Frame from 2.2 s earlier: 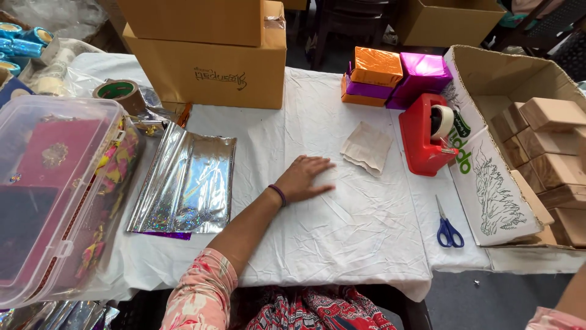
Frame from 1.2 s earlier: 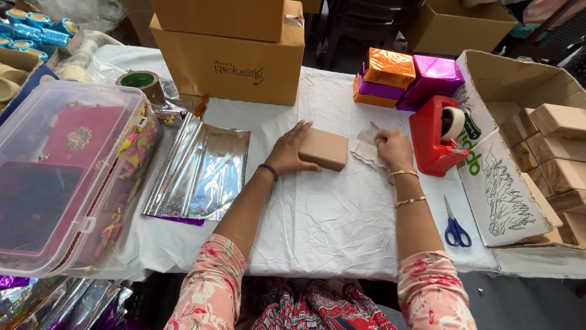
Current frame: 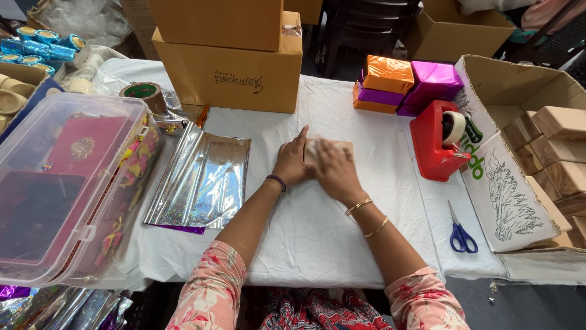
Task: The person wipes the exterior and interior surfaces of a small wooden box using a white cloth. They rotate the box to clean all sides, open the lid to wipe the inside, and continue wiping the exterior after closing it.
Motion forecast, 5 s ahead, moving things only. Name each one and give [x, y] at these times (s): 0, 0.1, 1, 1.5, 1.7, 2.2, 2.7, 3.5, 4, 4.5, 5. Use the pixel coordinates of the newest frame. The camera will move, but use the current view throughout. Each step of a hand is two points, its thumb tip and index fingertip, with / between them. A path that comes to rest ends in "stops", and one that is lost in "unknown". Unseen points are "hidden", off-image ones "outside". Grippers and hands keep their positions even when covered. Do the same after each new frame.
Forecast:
small white cloth: [322, 152] [330, 154] [320, 158] [334, 159] [335, 157] [328, 155] [319, 155] [344, 146] [343, 153] [353, 153] [351, 154]
left hand: [322, 173]/[304, 125] [319, 170]/[305, 124] [318, 171]/[300, 125] [322, 179]/[306, 133] [321, 180]/[305, 136] [320, 179]/[302, 137] [318, 174]/[302, 136] [331, 170]/[327, 135] [326, 177]/[326, 159] [331, 178]/[330, 155] [331, 178]/[330, 154]
right hand: [313, 163]/[319, 143] [320, 159]/[328, 138] [318, 162]/[321, 142] [329, 156]/[332, 137] [326, 157]/[330, 138] [322, 158]/[325, 139] [317, 161]/[320, 140] [340, 143]/[342, 132] [337, 145]/[337, 138] [352, 141]/[351, 137] [352, 140]/[351, 135]

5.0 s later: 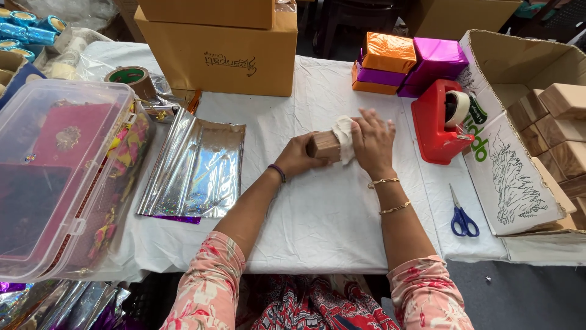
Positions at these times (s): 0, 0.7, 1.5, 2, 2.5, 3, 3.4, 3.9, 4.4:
small white cloth: [349, 138] [326, 145] [344, 140] [336, 143] [337, 144] [338, 145] [319, 148] stops
left hand: [329, 164]/[327, 139] [324, 164]/[322, 144] [327, 165]/[323, 144] [324, 163]/[322, 146] [323, 163]/[323, 145] [323, 165]/[323, 146] [317, 161]/[317, 148] stops
right hand: [351, 124]/[349, 119] [325, 137]/[323, 123] [346, 130]/[342, 119] [333, 132]/[333, 119] [332, 132]/[332, 125] [332, 134]/[333, 121] [309, 146]/[309, 128] stops

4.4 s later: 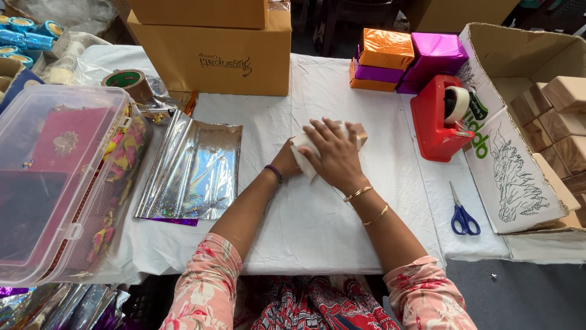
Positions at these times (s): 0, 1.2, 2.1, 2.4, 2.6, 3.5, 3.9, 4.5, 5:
small white cloth: [318, 148] [333, 145] [311, 152] [341, 142] [329, 145] [338, 144] [316, 152] stops
right hand: [308, 144]/[310, 127] [325, 132]/[327, 122] [300, 147]/[301, 129] [334, 126]/[335, 116] [319, 137]/[322, 120] [332, 129]/[335, 118] [306, 144]/[311, 124] [313, 143]/[313, 128] [312, 143]/[312, 129]

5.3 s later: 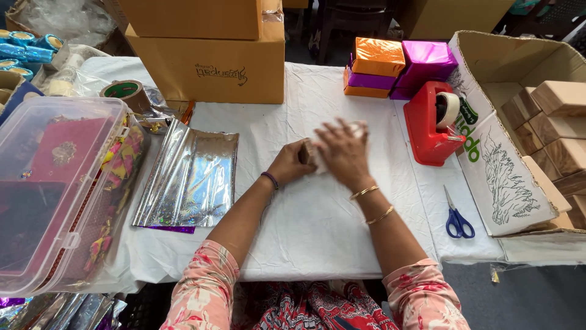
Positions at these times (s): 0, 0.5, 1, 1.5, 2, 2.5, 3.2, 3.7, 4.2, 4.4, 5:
small white cloth: [333, 147] [330, 149] [337, 147] [340, 150] [343, 148] [340, 148] [317, 149] [317, 151] [322, 150] [330, 147] [341, 148]
right hand: [315, 144]/[316, 131] [313, 146]/[314, 133] [319, 142]/[321, 130] [327, 138]/[330, 125] [331, 135]/[335, 122] [327, 135]/[327, 127] [296, 148]/[295, 134] [299, 151]/[298, 135] [301, 148]/[303, 134] [314, 137]/[314, 128] [328, 133]/[329, 127]

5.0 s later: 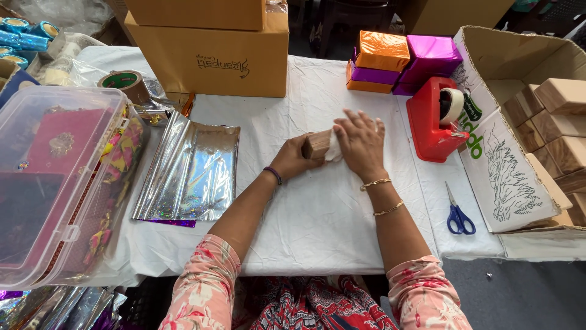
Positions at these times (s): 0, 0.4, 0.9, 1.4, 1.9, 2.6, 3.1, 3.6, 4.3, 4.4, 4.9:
small white cloth: [345, 142] [331, 145] [351, 133] [339, 136] [335, 136] [338, 130] [341, 134] [365, 120] [336, 131] stops
left hand: [321, 161]/[321, 138] [311, 155]/[313, 146] [329, 151]/[317, 118] [327, 157]/[309, 117] [324, 158]/[307, 118] [328, 162]/[316, 120] [328, 162]/[314, 119] [327, 162]/[314, 120] [327, 161]/[313, 119] stops
right hand: [333, 127]/[334, 121] [316, 136]/[316, 125] [360, 112]/[355, 115] [330, 132]/[329, 114] [326, 134]/[326, 112] [326, 128]/[353, 98] [339, 130]/[353, 121] [365, 115]/[368, 99] [341, 132]/[342, 128] [342, 133]/[344, 128] [334, 127]/[337, 119]

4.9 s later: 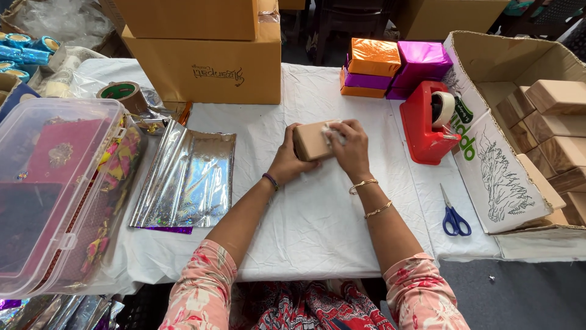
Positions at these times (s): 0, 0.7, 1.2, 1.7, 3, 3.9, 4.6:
small white cloth: [333, 136] [318, 139] [305, 137] [299, 137] [332, 130] [316, 132] [313, 134]
right hand: [327, 133]/[330, 124] [316, 140]/[311, 126] [302, 152]/[301, 127] [296, 155]/[299, 128] [319, 136]/[325, 115] [308, 142]/[312, 117] [305, 143]/[310, 124]

